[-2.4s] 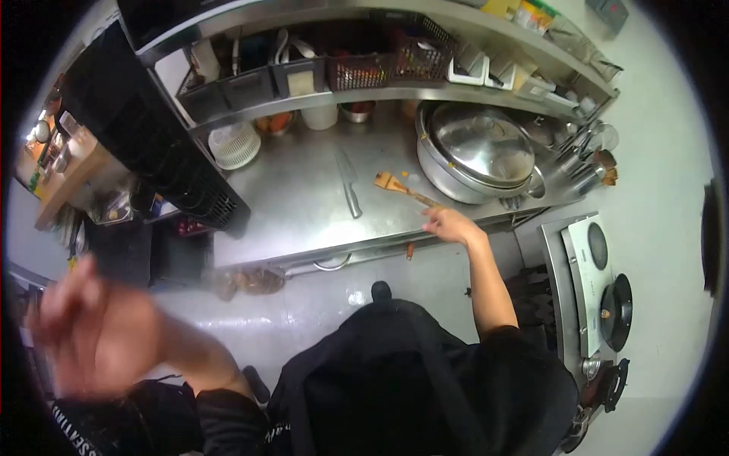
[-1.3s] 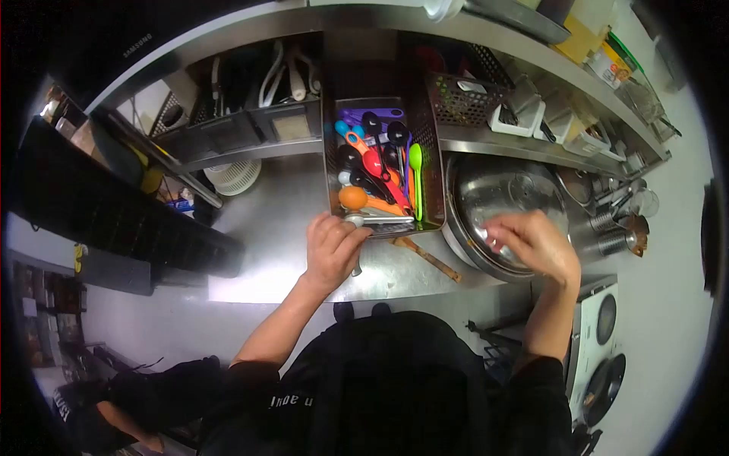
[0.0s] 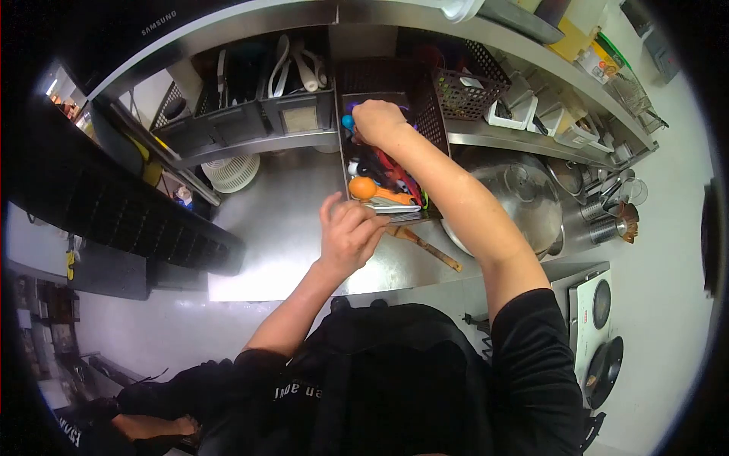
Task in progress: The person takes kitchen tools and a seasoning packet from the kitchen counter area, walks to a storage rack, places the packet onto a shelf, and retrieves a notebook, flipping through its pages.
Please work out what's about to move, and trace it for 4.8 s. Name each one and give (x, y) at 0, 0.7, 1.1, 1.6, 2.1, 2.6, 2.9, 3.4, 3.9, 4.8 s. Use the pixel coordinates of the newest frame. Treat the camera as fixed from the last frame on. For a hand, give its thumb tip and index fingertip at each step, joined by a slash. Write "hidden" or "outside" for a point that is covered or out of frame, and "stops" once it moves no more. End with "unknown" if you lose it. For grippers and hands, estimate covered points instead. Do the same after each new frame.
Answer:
brown perforated basket of measuring spoons: (390, 150) (400, 139) (400, 131) (395, 129) (386, 102) (378, 99) stops
orange measuring spoon: hidden (428, 124) (485, 162) (480, 173) (472, 177) (481, 202) (515, 191) (574, 140) (561, 139) (587, 212)
left hand: (381, 230)/(384, 222) (394, 210)/(393, 202) (395, 196)/(393, 187) (394, 176)/(392, 167) (365, 108)/(363, 78) (324, 287)/(304, 261) (301, 339)/(279, 320) (288, 355)/(272, 345) (289, 346)/(277, 337) (435, 236)/(425, 253)
right hand: (360, 135)/(365, 124) (454, 123)/(448, 114) (479, 199)/(488, 187) (474, 206)/(490, 197) (475, 209)/(482, 191) (484, 228)/(476, 214) (506, 207)/(502, 200) (562, 135)/(550, 136) (547, 143)/(535, 141) (574, 214)/(566, 224)

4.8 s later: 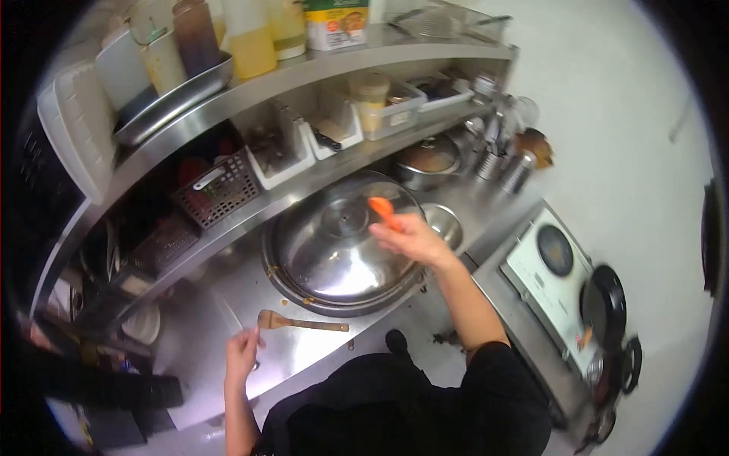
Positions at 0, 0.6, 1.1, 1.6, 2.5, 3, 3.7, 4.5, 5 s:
orange measuring spoon: (387, 214) (442, 182) (469, 174) (424, 156) (419, 78) (406, 75) (418, 81) (407, 77) (416, 75)
black-handled kitchen knife: (322, 136) (322, 136) (329, 131) (404, 123) (428, 79) hidden hidden hidden hidden
left hand: (257, 331)/(261, 347) (333, 146)/(330, 154) (327, 145)/(334, 149) (428, 164)/(426, 165) (348, 33)/(343, 16) (350, 35)/(341, 27) (341, 41)/(329, 35) (346, 38)/(339, 34) (345, 38)/(336, 35)
right hand: (372, 229)/(377, 243) (436, 187)/(436, 203) (464, 180)/(461, 193) (425, 157)/(412, 164) (416, 79)/(416, 87) (404, 72)/(401, 73) (421, 87)/(426, 87) (410, 82)/(410, 85) (419, 80)/(420, 83)

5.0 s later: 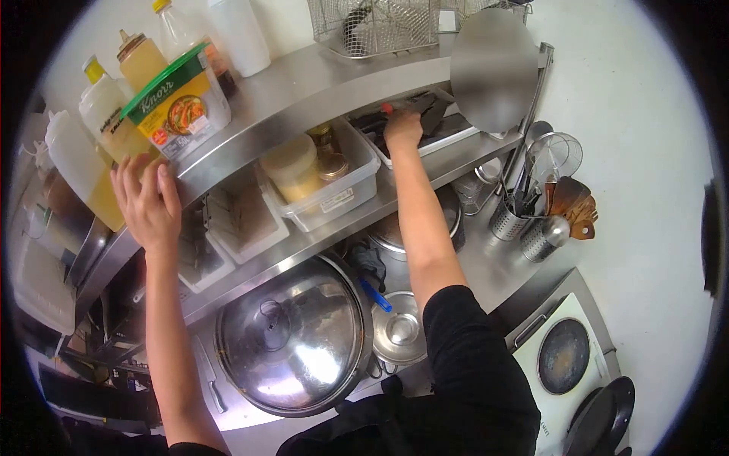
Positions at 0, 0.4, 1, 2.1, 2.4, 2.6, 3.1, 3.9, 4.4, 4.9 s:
orange measuring spoon: (388, 109) (387, 117) (388, 105) (459, 135) (330, 322) outside (181, 455) (163, 439) stops
gray-handled chef's knife: (419, 107) (418, 110) (419, 103) (434, 134) (277, 287) (155, 427) outside (164, 445) (158, 448) (164, 446)
left hand: (160, 166)/(157, 160) (159, 167)/(156, 161) (158, 169)/(154, 164) (150, 284)/(152, 281) unknown
right hand: (392, 117)/(396, 121) (388, 120)/(405, 123) (390, 113)/(394, 117) (435, 129)/(430, 124) unknown

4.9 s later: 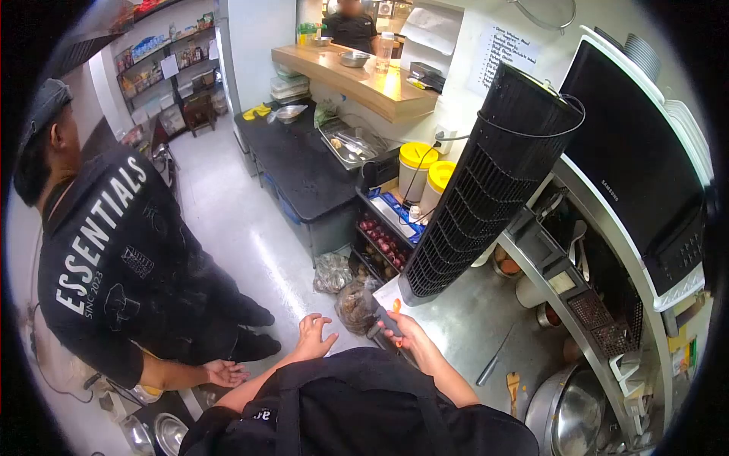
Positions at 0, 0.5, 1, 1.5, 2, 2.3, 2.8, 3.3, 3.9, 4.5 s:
orange measuring spoon: (396, 313) (408, 324) (409, 328) (379, 300) (323, 261) (301, 258) (262, 219) (252, 186) (235, 158) (222, 156)
gray-handled chef's knife: (377, 310) (389, 318) (390, 320) (366, 293) (316, 233) (292, 233) (255, 195) (240, 172) (223, 147) (221, 142)
yellow Knorr seasoning packet: (416, 83) (416, 83) (416, 83) (416, 83) (416, 83) (416, 83) (416, 83) (407, 83) (358, 73) (253, 94)
left hand: (336, 337)/(329, 320) (346, 338)/(341, 320) (348, 337)/(342, 320) (359, 303)/(363, 315) (326, 246)/(334, 256) (302, 240)/(305, 246) (265, 205)/(263, 212) (251, 177)/(251, 181) (233, 151)/(234, 155) (224, 148)/(224, 152)
right hand: (388, 313)/(384, 317) (398, 323)/(396, 327) (399, 327)/(392, 333) (367, 309)/(367, 306) (319, 273)/(321, 252) (326, 217)/(330, 207) (392, 83)/(402, 76) (400, 83)/(414, 79) (356, 77)/(363, 73) (252, 97)/(255, 92)

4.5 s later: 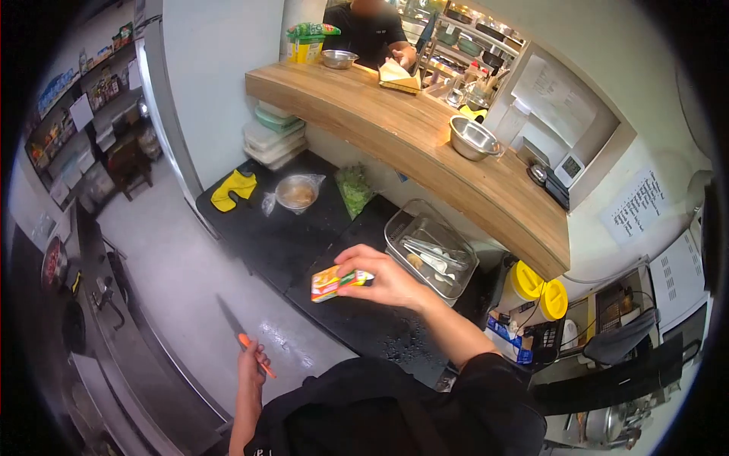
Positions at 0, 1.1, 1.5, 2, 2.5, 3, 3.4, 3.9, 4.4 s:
orange measuring spoon: (256, 355) (166, 249) (129, 233) (130, 219) (127, 230) (131, 222) (130, 213) (115, 212) (96, 193)
gray-handled chef's knife: (233, 323) (159, 218) (124, 202) (126, 192) (117, 207) (125, 203) (130, 186) (111, 193) (89, 181)
yellow Knorr seasoning packet: (338, 282) (175, 226) (140, 213) (143, 201) (136, 211) (141, 203) (145, 196) (126, 195) (104, 177)
black-handled kitchen scissors: hidden hidden hidden (274, 53) (328, 78) (310, 77) (237, 120) (155, 190) (130, 160)
left hand: (251, 338)/(252, 342) (167, 233)/(172, 233) (130, 217)/(135, 217) (131, 205)/(135, 206) (125, 215)/(129, 218) (133, 208)/(136, 213) (133, 201)/(135, 203) (118, 201)/(120, 204) (96, 184)/(97, 188)
right hand: (343, 293)/(342, 275) (176, 222)/(170, 211) (172, 138)/(181, 126) (278, 58)/(285, 61) (331, 79)/(332, 73) (307, 85)/(315, 79) (237, 124)/(233, 132) (158, 189)/(155, 204) (125, 166)/(130, 169)

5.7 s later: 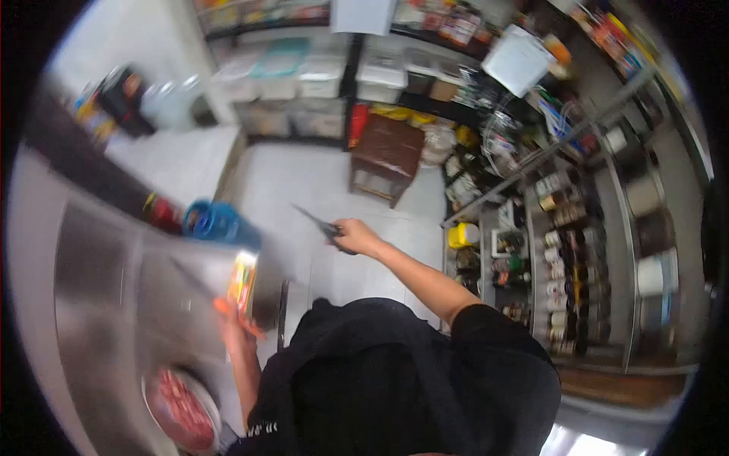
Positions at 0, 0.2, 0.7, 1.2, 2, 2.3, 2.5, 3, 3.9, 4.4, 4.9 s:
orange measuring spoon: (238, 317) (246, 270) (218, 283) (213, 327) (360, 72) (417, 40) (434, 18) outside (350, 4) (406, 34) (483, 81)
gray-handled chef's knife: (200, 287) (193, 281) (176, 266) (175, 322) (344, 34) (399, 3) outside outside outside (406, 15) (489, 60)
yellow Knorr seasoning packet: (241, 282) (264, 243) (215, 244) (202, 292) (376, 49) (434, 19) outside outside outside hidden hidden
black-handled kitchen scissors: (326, 228) (338, 199) (247, 261) hidden hidden hidden hidden hidden hidden hidden hidden
left hand: (233, 297)/(236, 294) (245, 254)/(249, 253) (208, 265)/(206, 266) (199, 315)/(200, 315) (363, 57)/(363, 57) (423, 30)/(416, 27) (444, 11)/(437, 9) outside (357, 2)/(353, 4) (408, 26)/(409, 34) (491, 80)/(487, 80)
right hand: (329, 241)/(331, 230) (337, 210)/(337, 200) (255, 261)/(242, 252) (222, 279)/(220, 272) (403, 60)/(407, 38) (433, 45)/(438, 25) (450, 17)/(456, 2) outside outside (433, 30)/(433, 27) (530, 126)/(529, 128)

